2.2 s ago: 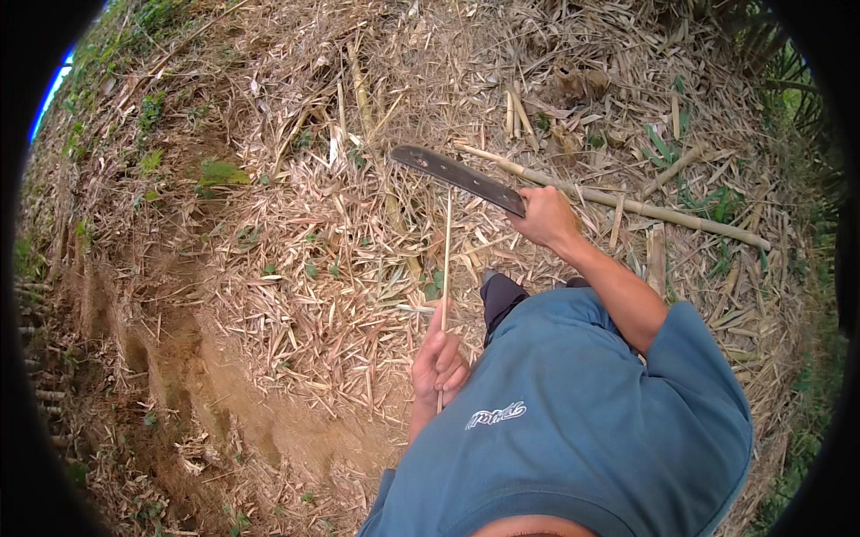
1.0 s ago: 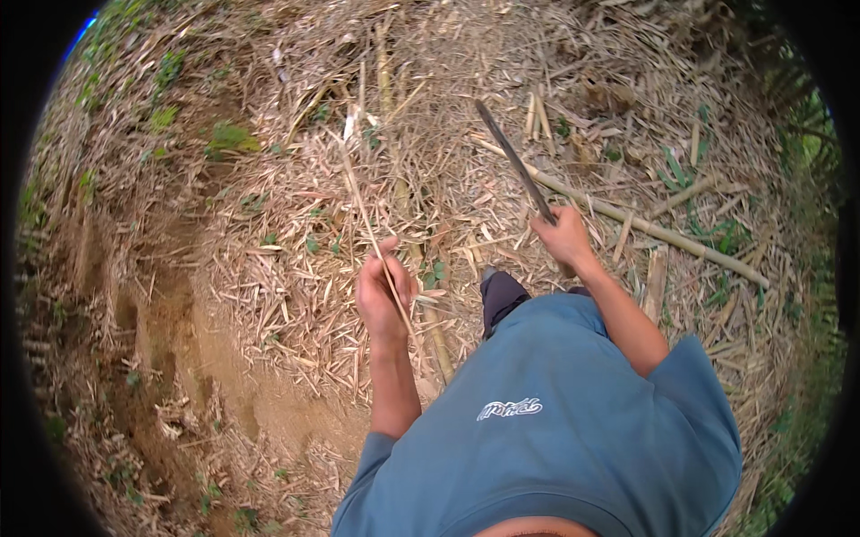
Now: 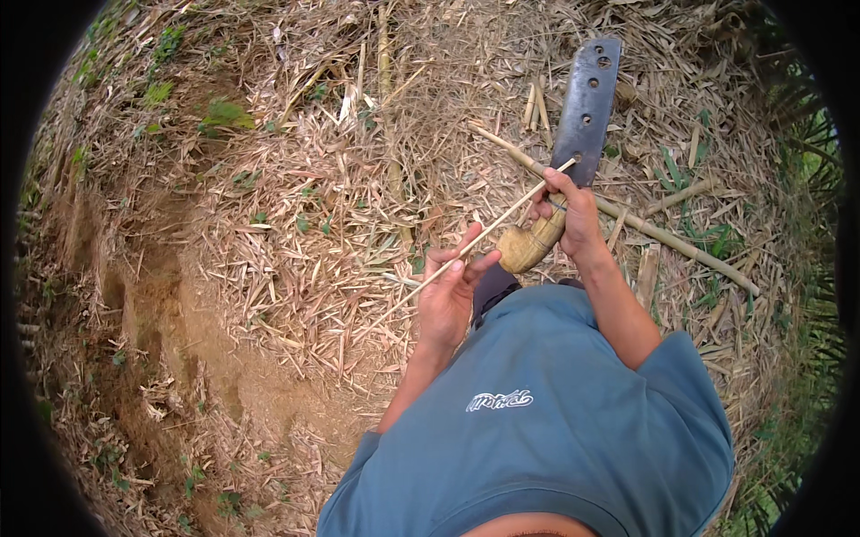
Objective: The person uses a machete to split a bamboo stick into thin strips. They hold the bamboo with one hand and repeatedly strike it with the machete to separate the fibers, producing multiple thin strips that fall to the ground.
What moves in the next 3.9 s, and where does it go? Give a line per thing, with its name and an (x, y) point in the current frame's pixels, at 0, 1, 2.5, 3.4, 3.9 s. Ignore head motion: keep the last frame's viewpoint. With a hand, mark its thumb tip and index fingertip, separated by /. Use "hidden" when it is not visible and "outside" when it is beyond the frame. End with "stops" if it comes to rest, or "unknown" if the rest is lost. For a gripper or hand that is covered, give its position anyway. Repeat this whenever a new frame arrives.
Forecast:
machete with wooden handle: (578, 145) (570, 148) (538, 146) (503, 202) (507, 201)
thin bamboo strip: (465, 250) (476, 220) (487, 243) (495, 237) (515, 242)
left hand: (457, 263)/(457, 249) (465, 280)/(476, 264) (463, 308)/(477, 284) (479, 300)/(490, 273) (486, 309)/(500, 283)
right hand: (549, 171)/(543, 183) (556, 189)/(565, 205) (560, 185)/(565, 181) (545, 216)/(552, 205) (553, 207)/(561, 204)

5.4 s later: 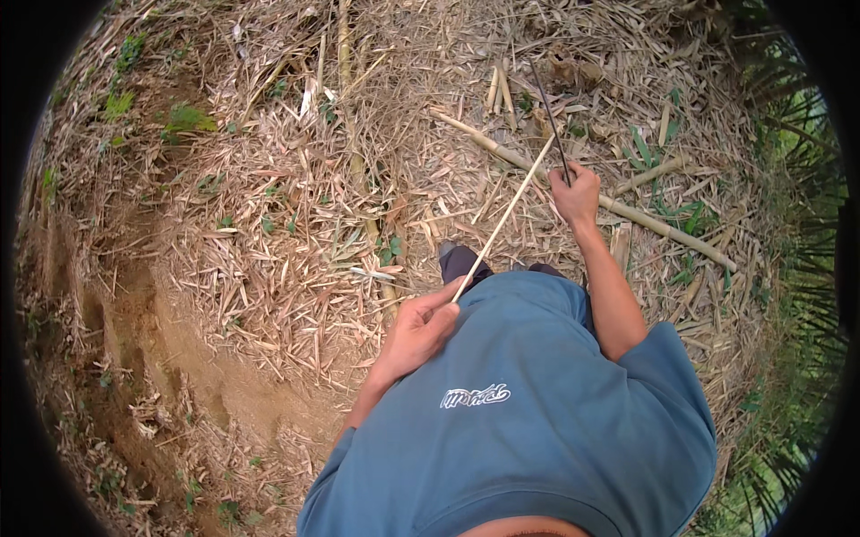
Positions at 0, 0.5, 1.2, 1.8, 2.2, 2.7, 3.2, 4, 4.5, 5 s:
machete with wooden handle: (556, 140) (591, 141) (469, 242) (453, 257) (454, 271) (493, 185) (475, 210) (550, 151) (477, 215) (513, 150)
thin bamboo strip: (492, 239) (480, 223) (474, 200) (456, 212) (459, 232) (457, 252) (455, 254) (467, 224) (479, 192) (472, 240)
left hand: (455, 309)/(465, 283) (457, 296)/(467, 275) (463, 268)/(464, 244) (448, 273)/(453, 284) (450, 280)/(451, 294) (446, 298)/(463, 277) (443, 298)/(465, 279) (455, 287)/(462, 259) (459, 277)/(473, 256) (453, 299)/(467, 270)
right hand: (554, 170)/(558, 174) (569, 173)/(571, 186) (506, 240)/(517, 232) (483, 248)/(500, 240) (485, 259)/(504, 251) (515, 218)/(523, 210) (505, 226)/(515, 219) (548, 187)/(558, 197) (506, 218)/(525, 218) (527, 179)/(539, 183)

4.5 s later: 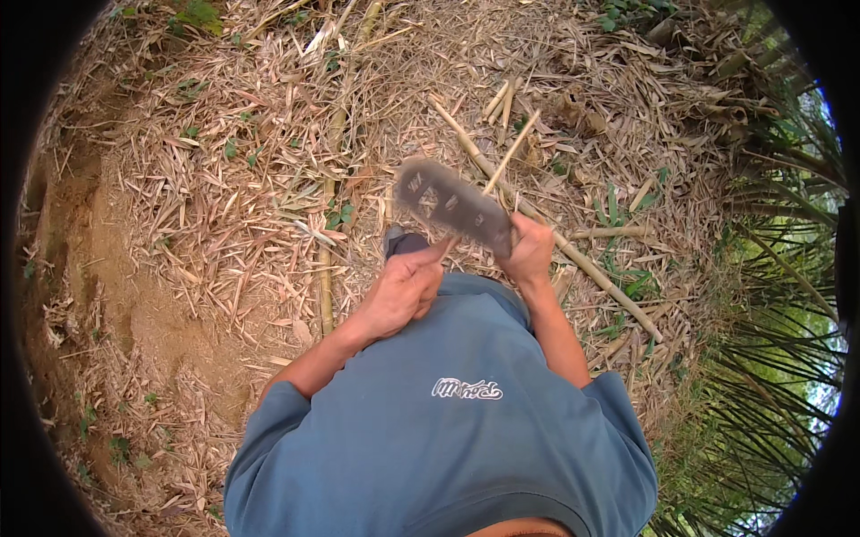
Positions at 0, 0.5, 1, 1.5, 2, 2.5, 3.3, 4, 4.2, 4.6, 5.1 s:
machete with wooden handle: (466, 212) (518, 165) (453, 207) (442, 208) (449, 220) (576, 144) (495, 130) (410, 218) (435, 194) (521, 137) (417, 220)
thin bamboo strip: (484, 192) (463, 236) (454, 186) (453, 193) (463, 201) (463, 225) (427, 228) (442, 196) (414, 238) (446, 231) (453, 198)
left hand: (436, 266)/(454, 250) (426, 287)/(445, 263) (419, 265)/(431, 240) (418, 266)/(433, 262) (424, 270)/(439, 243) (403, 293)/(427, 271) (415, 241)/(434, 218) (388, 280)/(402, 251) (391, 285)/(404, 252) (390, 299)/(409, 269) (394, 278)/(406, 250)
right hand: (494, 225)/(510, 232) (522, 196)/(530, 204) (481, 231)/(492, 234) (475, 238)/(491, 240) (490, 244)/(497, 234) (556, 164)/(554, 183) (504, 181)/(515, 199) (470, 247)/(478, 232) (481, 233)/(488, 222) (529, 188)/(532, 190) (481, 241)/(483, 232)

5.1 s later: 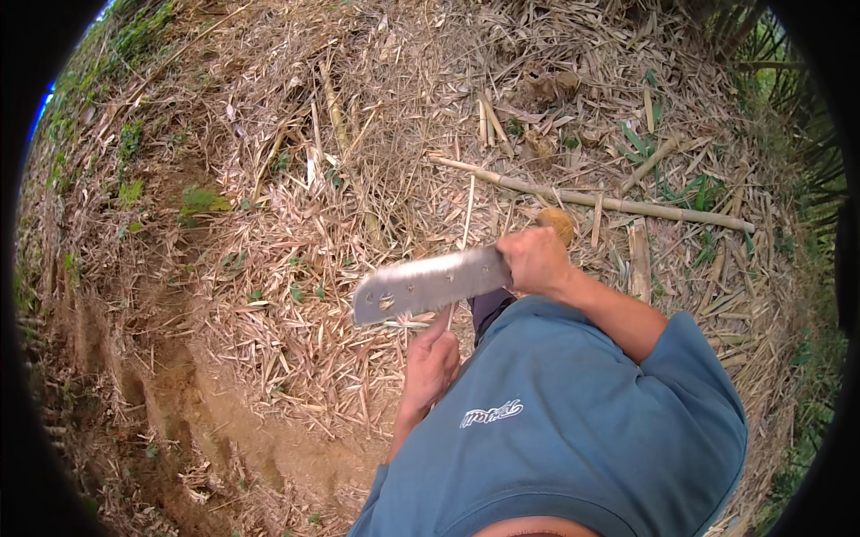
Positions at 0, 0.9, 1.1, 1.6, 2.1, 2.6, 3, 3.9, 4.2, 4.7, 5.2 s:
machete with wooden handle: (450, 278) (541, 151) (547, 161) (474, 218) (434, 245) (434, 303) (441, 285) (456, 267) (468, 226) (492, 188) (490, 189)
thin bamboo strip: (464, 246) (457, 272) (404, 283) (411, 257) (435, 293) (438, 267) (444, 251) (478, 228) (463, 278) (466, 293) (463, 309)
left hand: (451, 335)/(453, 306) (425, 316)/(427, 272) (429, 280)/(424, 248) (415, 276)/(420, 251) (432, 321)/(447, 297) (433, 334)/(445, 309) (437, 340)/(449, 307) (455, 318)/(472, 304) (453, 327)/(470, 310) (451, 345)/(470, 316) (457, 352)/(468, 319)
right hand: (512, 263)/(509, 255) (513, 180)/(516, 191) (514, 191)/(515, 203) (504, 239)/(519, 238) (487, 260)/(499, 252) (485, 279)/(487, 268) (489, 251)/(494, 246) (501, 252)/(522, 243) (504, 238)/(527, 234) (520, 218)/(532, 211) (519, 223)/(530, 217)

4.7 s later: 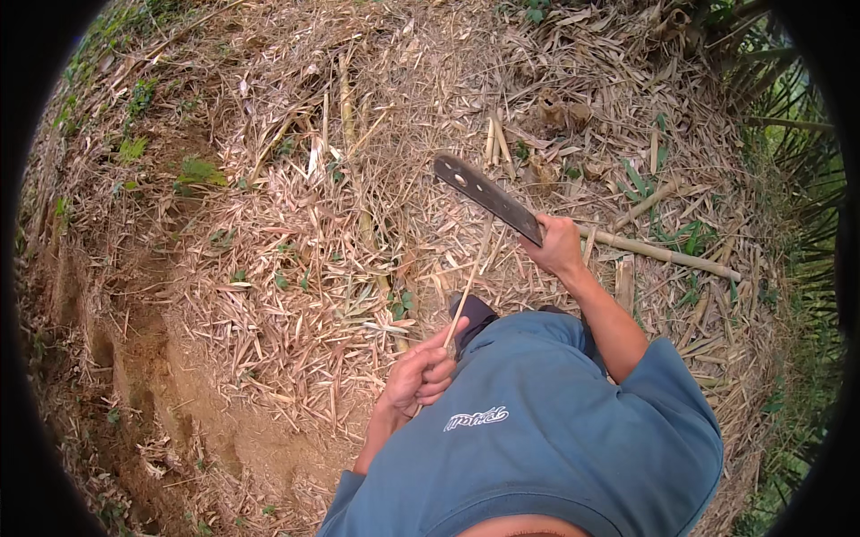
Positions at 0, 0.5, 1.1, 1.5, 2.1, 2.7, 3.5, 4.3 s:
machete with wooden handle: (499, 204) (496, 204) (493, 222) (496, 229) (532, 197) (487, 241) (541, 179) (460, 275)
thin bamboo strip: (462, 301) (458, 316) (461, 316) (464, 312) (469, 307) (461, 312) (485, 306) (454, 305)
left hand: (442, 350)/(462, 324) (448, 357)/(461, 326) (459, 353)/(459, 320) unknown
right hand: (521, 236)/(534, 231) (520, 241)/(531, 237) (521, 257)/(534, 254) (522, 258)/(533, 253) (540, 239)/(546, 242) (527, 269)/(533, 261) (519, 211)/(524, 226) (511, 284)/(516, 276)

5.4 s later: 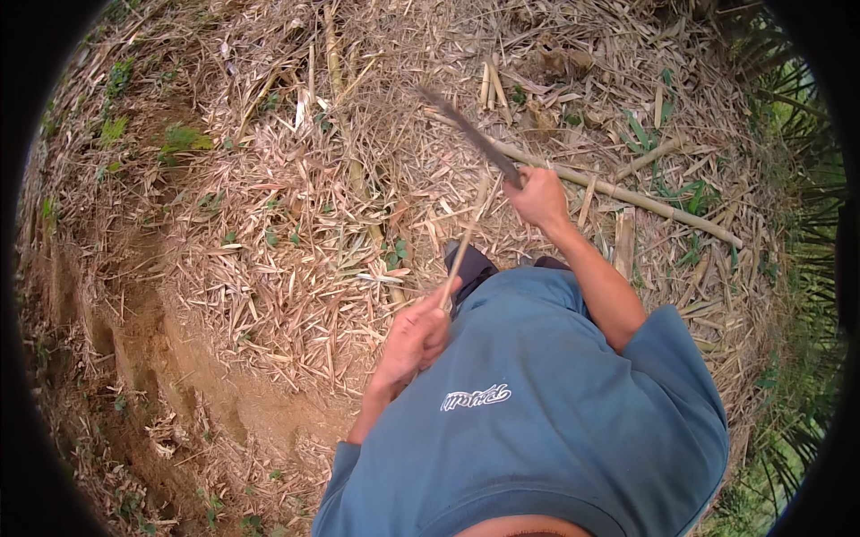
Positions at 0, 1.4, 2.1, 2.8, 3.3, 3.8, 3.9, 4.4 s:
machete with wooden handle: (484, 146) (629, 136) (613, 145) (613, 150) (619, 128) (436, 253) (428, 272) (434, 209)
thin bamboo strip: (453, 273) (505, 266) (499, 251) (495, 253) (510, 264) (449, 198) (445, 195) (440, 237)
left hand: (441, 311)/(453, 281) (448, 324)/(453, 311) (449, 304)/(450, 284) (434, 299)/(439, 283) (466, 317)/(473, 305) (437, 275)/(446, 272) (435, 276)/(438, 268) (434, 287)/(450, 271)
right hand: (504, 186)/(520, 190) (607, 144)/(606, 151) (588, 162)/(589, 170) (590, 166)/(591, 175) (590, 147)/(587, 157) (499, 241)/(508, 237) (489, 250)/(496, 244) (489, 226)/(500, 220)

